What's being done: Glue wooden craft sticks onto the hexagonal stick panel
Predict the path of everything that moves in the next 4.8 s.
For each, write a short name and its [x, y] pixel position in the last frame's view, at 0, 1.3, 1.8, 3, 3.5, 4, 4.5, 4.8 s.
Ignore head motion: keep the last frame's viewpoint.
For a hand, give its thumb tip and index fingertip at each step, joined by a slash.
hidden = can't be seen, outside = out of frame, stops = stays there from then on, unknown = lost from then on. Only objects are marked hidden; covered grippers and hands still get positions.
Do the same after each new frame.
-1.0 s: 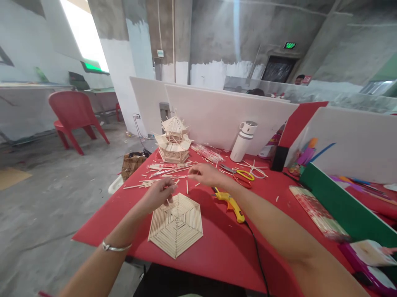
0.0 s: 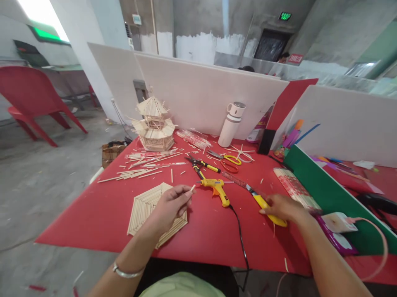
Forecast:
wooden craft stick: [192, 189] [144, 192] [145, 195] [147, 194] [142, 176] [143, 191] [154, 221] [154, 231]
yellow utility knife: [267, 208] [184, 198] [183, 201] [183, 202] [182, 194] [164, 202] [180, 231] [177, 250]
left hand: [194, 193]/[192, 195] [150, 188]/[148, 191] [151, 190]/[150, 193] [155, 190]/[150, 194] [145, 171]/[142, 177] [143, 191]/[144, 199] [153, 223]/[155, 230] [153, 240]/[152, 252]
right hand: [261, 209]/[267, 206] [175, 201]/[182, 202] [175, 204]/[182, 205] [175, 205]/[183, 206] [168, 199]/[174, 200] [139, 217]/[155, 210] [171, 240]/[176, 232] [177, 256]/[177, 250]

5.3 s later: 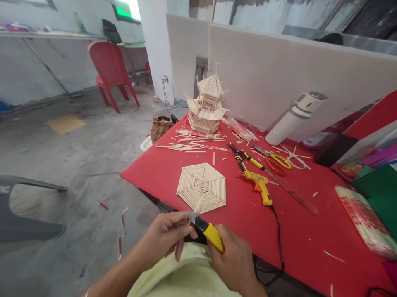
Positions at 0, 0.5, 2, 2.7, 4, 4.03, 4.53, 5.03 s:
wooden craft stick: [196, 209] [184, 209] [170, 227] [173, 257] [163, 257] [165, 250] [183, 238] [186, 235]
yellow utility knife: [210, 233] [196, 235] [187, 253] [241, 222] [262, 239] [249, 240] [206, 249] [203, 253]
left hand: [197, 227]/[196, 232] [181, 228]/[180, 239] [161, 254]/[159, 275] [162, 270]/[164, 283] [156, 269]/[158, 280] [156, 267]/[159, 277] [172, 258]/[176, 269] [176, 253]/[178, 263]
right hand: [212, 236]/[216, 241] [205, 238]/[205, 239] [203, 259]/[192, 244] [238, 233]/[239, 223] [245, 243]/[246, 230] [246, 242]/[248, 230] [221, 257]/[211, 234] [215, 260]/[206, 240]

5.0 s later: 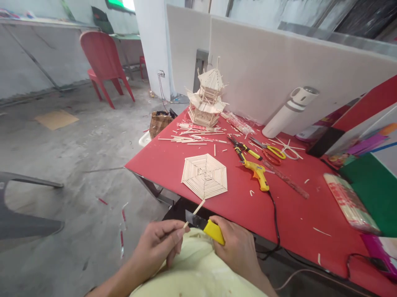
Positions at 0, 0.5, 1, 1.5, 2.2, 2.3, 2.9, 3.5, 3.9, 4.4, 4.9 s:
wooden craft stick: [195, 214] [192, 213] [188, 206] [196, 148] [195, 146] [195, 148] [197, 153] stops
yellow utility knife: [210, 229] [227, 217] [288, 197] [281, 182] [270, 160] hidden hidden hidden hidden hidden hidden
left hand: [187, 226]/[188, 238] [183, 228]/[184, 238] [179, 218]/[181, 227] [188, 154]/[189, 157] [193, 141]/[192, 147] [193, 145]/[192, 150] [189, 154]/[189, 157] [187, 153]/[190, 157] [185, 153]/[188, 158] [189, 155]/[186, 158] [191, 157]/[191, 158]
right hand: [220, 236]/[211, 220] [240, 220]/[237, 209] [278, 197]/[290, 196] unknown

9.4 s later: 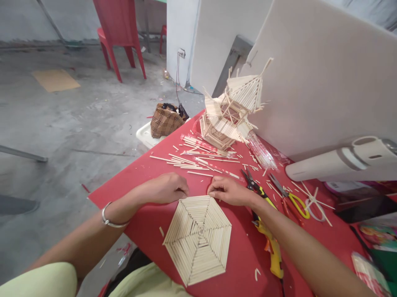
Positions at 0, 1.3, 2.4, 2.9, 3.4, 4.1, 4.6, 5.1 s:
wooden craft stick: [195, 196] [196, 197] [208, 191] [259, 208] [261, 232] [275, 238] [273, 249] [225, 285]
yellow utility knife: hidden hidden [320, 292] [320, 292] [320, 292] [316, 278] outside outside
left hand: [184, 195]/[187, 202] [184, 196]/[186, 203] [198, 194]/[197, 181] [237, 224]/[230, 195] [283, 272]/[262, 260] [279, 274]/[259, 263] [277, 289]/[254, 269] outside
right hand: [211, 194]/[209, 198] [210, 195]/[209, 198] [225, 201]/[224, 208] [285, 227]/[270, 226] [285, 285]/[263, 272] [310, 275]/[315, 275] outside/[281, 287] outside

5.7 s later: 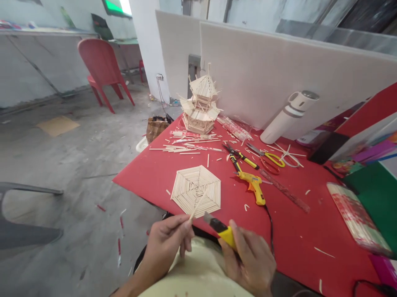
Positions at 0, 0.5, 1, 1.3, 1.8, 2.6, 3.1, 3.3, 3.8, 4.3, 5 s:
wooden craft stick: [195, 210] [194, 212] [194, 212] [198, 215] [200, 213] [199, 181] [192, 165] [193, 160] [192, 163] [189, 162] [177, 165]
yellow utility knife: [224, 232] [211, 232] [211, 233] [225, 227] [274, 203] [298, 228] [298, 228] [298, 228] [298, 228] [298, 228] hidden
yellow hot glue gun: [254, 183] [254, 183] [254, 183] [254, 183] [254, 183] [254, 183] [254, 183] [254, 183] [254, 185] [238, 168] [213, 153]
left hand: [193, 224]/[193, 237] [194, 224]/[195, 230] [193, 225]/[194, 233] [190, 228]/[193, 238] [191, 226]/[194, 236] [201, 187]/[201, 191] [191, 165]/[190, 169] [190, 162]/[188, 166] [188, 164]/[185, 167] [186, 165]/[181, 165] [178, 165]/[176, 167]
right hand: [224, 239]/[232, 219] [213, 241]/[213, 218] [215, 242]/[218, 220] [222, 236]/[227, 215] [271, 212]/[283, 200] [204, 179]/[197, 182] [198, 162]/[197, 165] [216, 161]/[215, 155] [252, 194]/[257, 194] [234, 175]/[239, 177] [212, 156]/[218, 153]

